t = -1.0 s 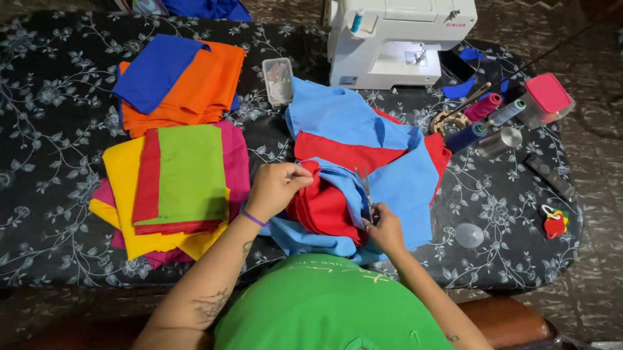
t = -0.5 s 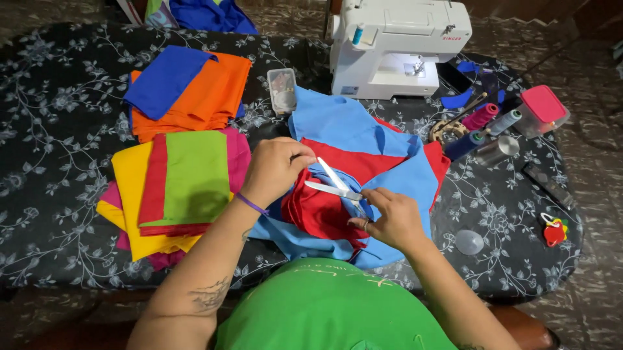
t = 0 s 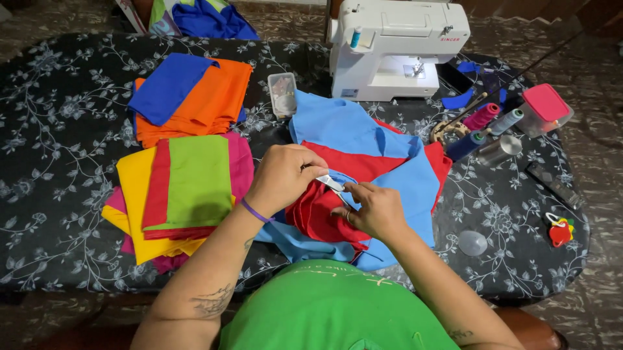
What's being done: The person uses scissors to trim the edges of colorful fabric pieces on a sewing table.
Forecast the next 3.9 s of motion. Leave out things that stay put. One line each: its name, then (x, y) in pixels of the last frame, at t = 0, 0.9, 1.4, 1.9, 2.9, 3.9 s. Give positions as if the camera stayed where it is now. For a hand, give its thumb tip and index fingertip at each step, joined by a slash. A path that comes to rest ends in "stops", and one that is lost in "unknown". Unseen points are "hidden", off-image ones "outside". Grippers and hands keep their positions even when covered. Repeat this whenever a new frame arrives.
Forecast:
metal scissors: (343, 191) (344, 191) (296, 212) (266, 202) (257, 191) (263, 202)
light blue and red fabric garment: (352, 185) (346, 183) (343, 184) (332, 184) (318, 180) (316, 181)
left hand: (325, 167)/(326, 167) (257, 199)/(228, 176) (237, 196)/(239, 193) (223, 195)/(227, 197) (229, 196)/(232, 197) (229, 194)/(231, 194)
right hand: (338, 210)/(345, 189) (343, 221)/(355, 202) (306, 236)/(309, 211) (280, 216)/(282, 198) (272, 200)/(271, 188) (278, 215)/(279, 199)

